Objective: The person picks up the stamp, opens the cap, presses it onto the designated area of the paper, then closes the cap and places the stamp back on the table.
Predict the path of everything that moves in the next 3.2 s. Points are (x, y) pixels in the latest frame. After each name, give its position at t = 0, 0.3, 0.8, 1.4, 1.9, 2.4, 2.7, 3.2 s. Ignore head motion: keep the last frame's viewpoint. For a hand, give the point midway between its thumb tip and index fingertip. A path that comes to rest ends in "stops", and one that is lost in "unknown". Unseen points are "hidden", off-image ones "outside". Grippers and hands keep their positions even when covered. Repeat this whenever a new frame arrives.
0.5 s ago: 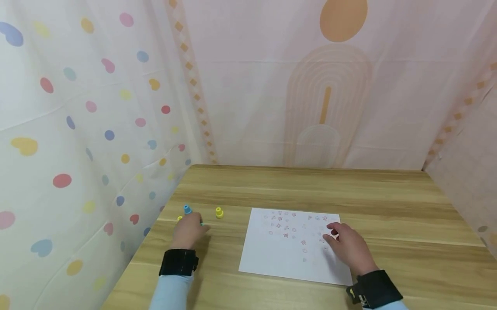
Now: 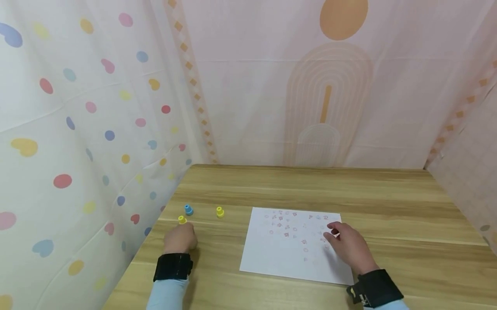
yellow stamp: (220, 211) (220, 211) (220, 211) hidden hidden hidden (233, 206) (243, 206)
left hand: (181, 238) (187, 233) (205, 212) (213, 210) (214, 211) (219, 208) (223, 206) (233, 204)

